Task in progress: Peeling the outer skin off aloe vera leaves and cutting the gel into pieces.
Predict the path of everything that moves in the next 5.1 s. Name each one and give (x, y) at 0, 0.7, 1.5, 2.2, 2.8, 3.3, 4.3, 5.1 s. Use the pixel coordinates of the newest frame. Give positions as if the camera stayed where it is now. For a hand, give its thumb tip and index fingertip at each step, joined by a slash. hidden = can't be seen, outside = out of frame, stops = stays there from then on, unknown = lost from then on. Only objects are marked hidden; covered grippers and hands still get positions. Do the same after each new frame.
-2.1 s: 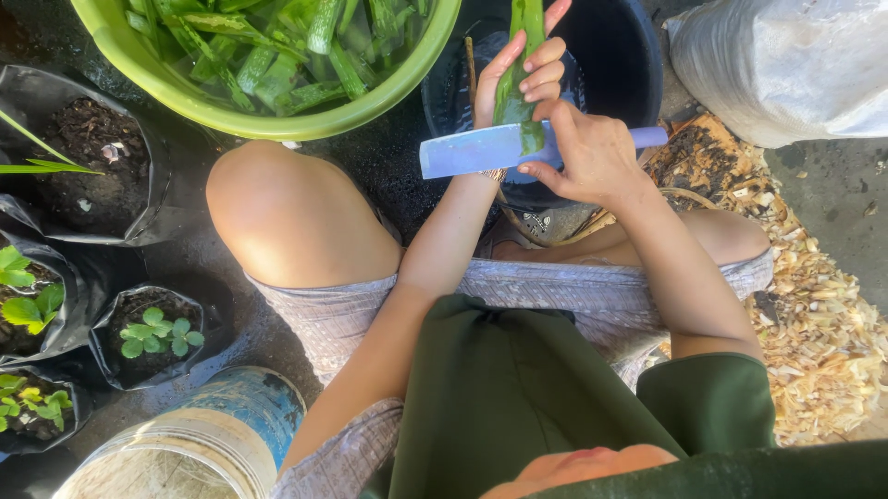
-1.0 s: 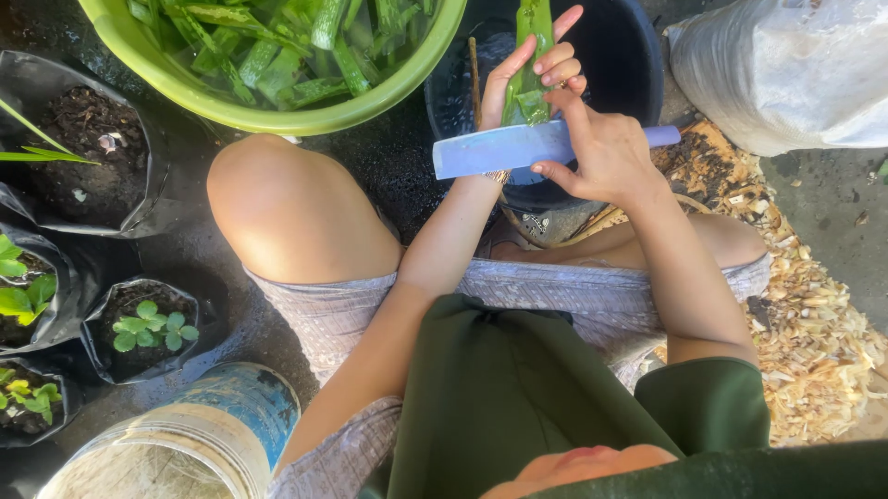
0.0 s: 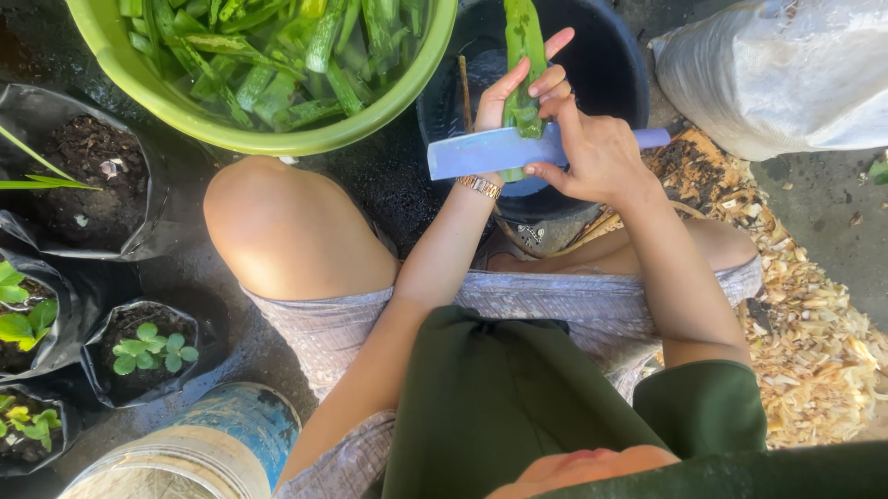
lavender kitchen knife: (538, 147) (550, 118) (543, 89) (526, 183) (525, 176) (549, 166) (531, 164) (540, 156)
green aloe vera leaf: (523, 75) (526, 90) (501, 94) (513, 108) (510, 94) (513, 90) stops
left hand: (528, 53)/(573, 26) (538, 78)/(555, 50) (505, 65)/(528, 57) (514, 69)/(536, 66) (502, 60)/(525, 42) (523, 65)/(542, 52) (523, 63)/(544, 44) (525, 59)/(554, 42)
right hand: (528, 169)/(553, 111) (572, 136)/(554, 126) (555, 121)/(555, 80) (518, 207)/(523, 147) (514, 200)/(517, 146) (536, 190)/(538, 138) (523, 182)/(541, 133) (529, 177)/(539, 132)

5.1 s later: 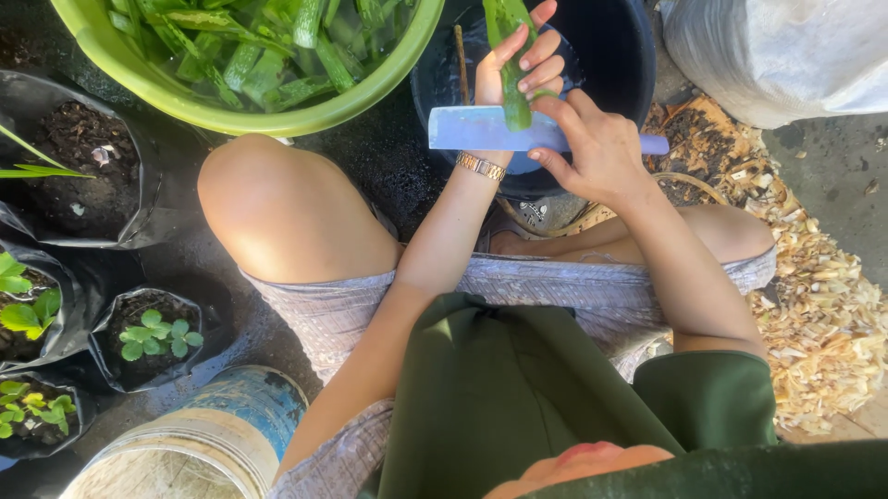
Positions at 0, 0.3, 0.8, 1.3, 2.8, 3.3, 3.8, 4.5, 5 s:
lavender kitchen knife: (538, 133) (531, 130) (535, 125) (541, 142) (523, 120) (548, 97) (550, 100) (575, 81) (589, 80)
green aloe vera leaf: (511, 58) (510, 57) (519, 59) (513, 69) (502, 56) (526, 49) (531, 48) (549, 37) (551, 59)
left hand: (522, 27)/(553, 6) (522, 28)/(551, 5) (525, 25)/(563, 4) (521, 25)/(557, 1) (502, 26)/outside (525, 21)/(568, 4) (516, 19)/outside (553, 81)/outside (554, 75)/(560, 1)
right hand: (527, 155)/(538, 107) (522, 152)/(527, 97) (525, 151)/(529, 105) (525, 168)/(527, 106) (527, 144)/(518, 96) (569, 98)/(541, 94) (561, 114)/(545, 88) (594, 82)/(559, 77) (618, 68)/(571, 97)

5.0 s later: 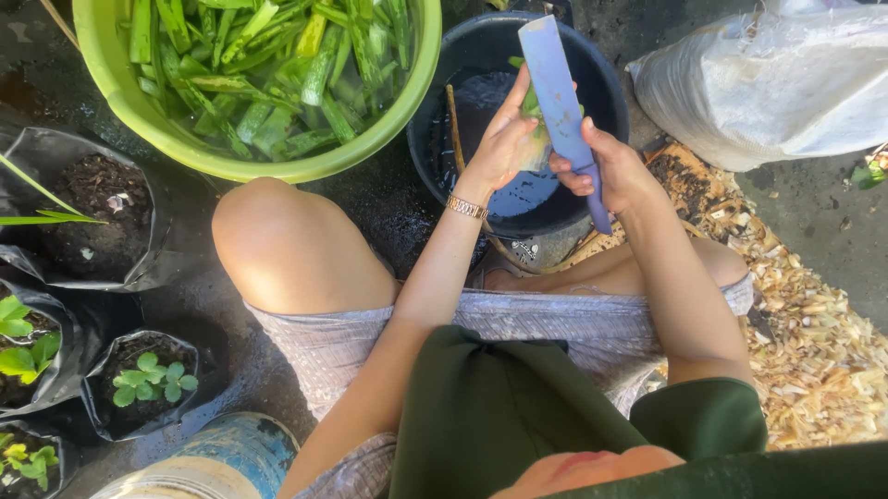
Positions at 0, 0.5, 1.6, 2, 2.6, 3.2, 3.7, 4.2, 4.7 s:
lavender kitchen knife: (566, 125) (564, 128) (527, 181) (528, 175) (529, 181) (524, 178) (511, 178) (511, 170) (510, 164)
green aloe vera leaf: (533, 108) (521, 110) (490, 115) (489, 111) (483, 111) (480, 109) (472, 108) (480, 106) (489, 103)
left hand: (536, 122)/(538, 60) (505, 93)/(520, 74) (493, 104)/(514, 66) (491, 112)/(512, 64) (487, 108)/(508, 55) (481, 107)/(496, 51) (477, 109)/(488, 52) (484, 106)/(499, 48) (493, 107)/(515, 50)
right hand: (590, 115)/(552, 140) (589, 122)/(550, 142) (516, 203)/(512, 138) (518, 196)/(515, 141) (515, 202)/(512, 145) (510, 199)/(505, 140) (497, 198)/(497, 136) (502, 190)/(505, 133) (502, 182)/(510, 136)

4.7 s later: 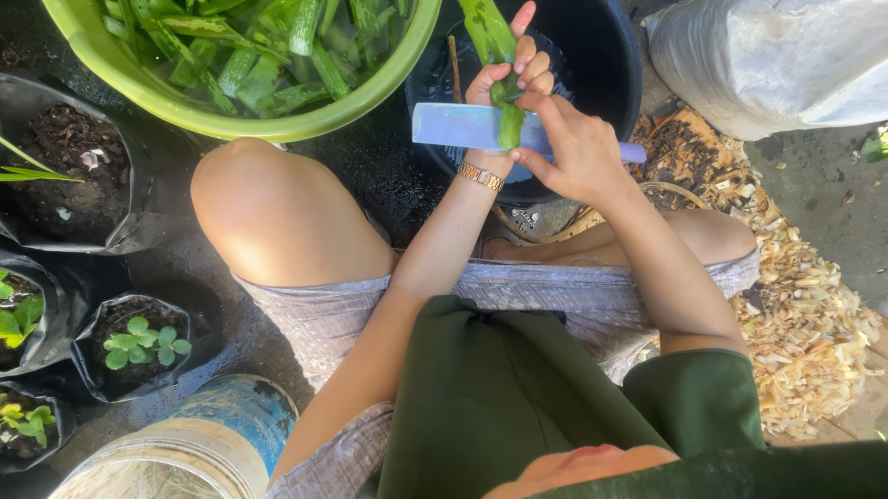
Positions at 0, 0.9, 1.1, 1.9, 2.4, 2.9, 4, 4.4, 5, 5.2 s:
lavender kitchen knife: (522, 134) (550, 109) (544, 109) (538, 114) (564, 99) (586, 80) (562, 100) (558, 115) (552, 116) (528, 144)
green aloe vera leaf: (499, 64) (522, 64) (519, 59) (524, 57) (504, 58) (499, 67) (525, 63) (529, 70) (523, 62) (515, 67)
left hand: (505, 68)/(532, 2) (523, 41)/(563, 21) (525, 44)/(560, 22) (516, 44)/(545, 36) (510, 48)/(538, 50) (514, 37)/(542, 45) (511, 40)/(540, 48) (525, 42)/(547, 56) (525, 39)/(540, 53) (513, 37)/(541, 35)
right hand: (512, 154)/(522, 103) (563, 112)/(540, 91) (555, 116)/(539, 96) (540, 119)/(539, 97) (580, 92)/(551, 86) (613, 62)/(567, 93) (573, 120)/(561, 74) (567, 129)/(551, 72) (566, 131)/(539, 105) (538, 166)/(518, 126)

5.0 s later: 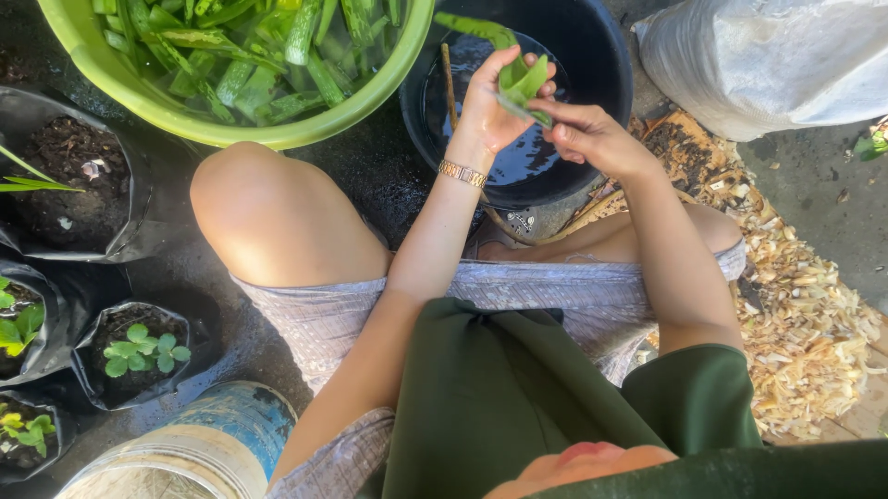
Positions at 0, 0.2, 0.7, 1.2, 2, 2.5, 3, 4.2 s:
lavender kitchen knife: (541, 118) (518, 146) (518, 140) (530, 121) (532, 126) (523, 128) (521, 129) (512, 131)
green aloe vera leaf: (512, 67) (504, 72) (496, 70) (494, 65) (488, 59) (486, 65) (488, 55) (480, 51)
left hand: (512, 44)/(528, 58) (501, 43)/(528, 40) (482, 37)/(514, 15) (480, 42)/(505, 25) (474, 41)/(495, 22) (469, 44)/(489, 23) (470, 40)/(492, 12) (462, 39)/(483, 4)
right hand: (556, 132)/(528, 108) (528, 167)/(508, 128) (517, 162)/(516, 104) (538, 135)/(516, 105) (546, 132)/(517, 106) (531, 139)/(514, 106) (529, 142)/(514, 104) (514, 151)/(511, 102)

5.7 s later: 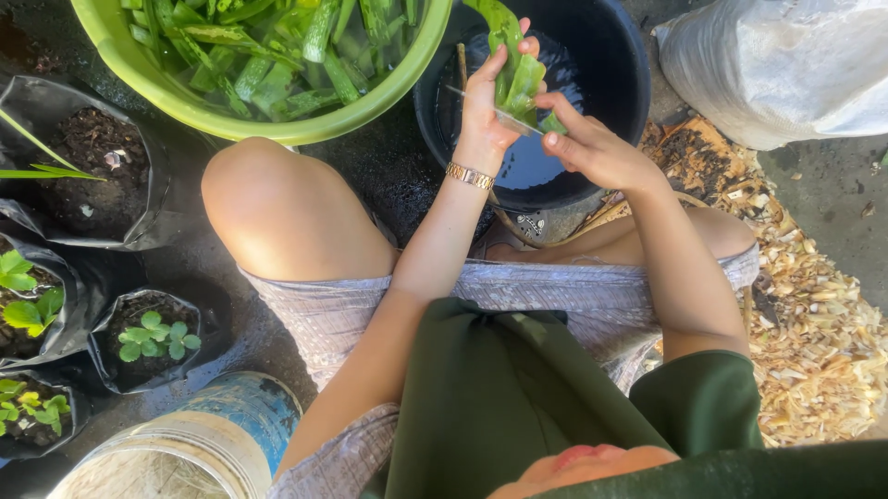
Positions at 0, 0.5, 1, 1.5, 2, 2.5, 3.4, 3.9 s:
lavender kitchen knife: (536, 132) (527, 139) (528, 143) (528, 142) (522, 138) (542, 102) (533, 129) (532, 129)
left hand: (503, 44)/(527, 19) (504, 40)/(532, 11) (495, 43)/(518, 15) (490, 45)/(512, 15) (489, 52)/(507, 19) (508, 55)/(530, 31) (500, 43)/(522, 13) (517, 43)/(538, 22)
right hand: (545, 138)/(535, 106) (540, 153)/(534, 109) (536, 157)/(536, 106) (519, 160)/(527, 103) (512, 153)/(526, 103) (560, 89)/(540, 105) (519, 151)/(527, 96) (529, 150)/(544, 86)

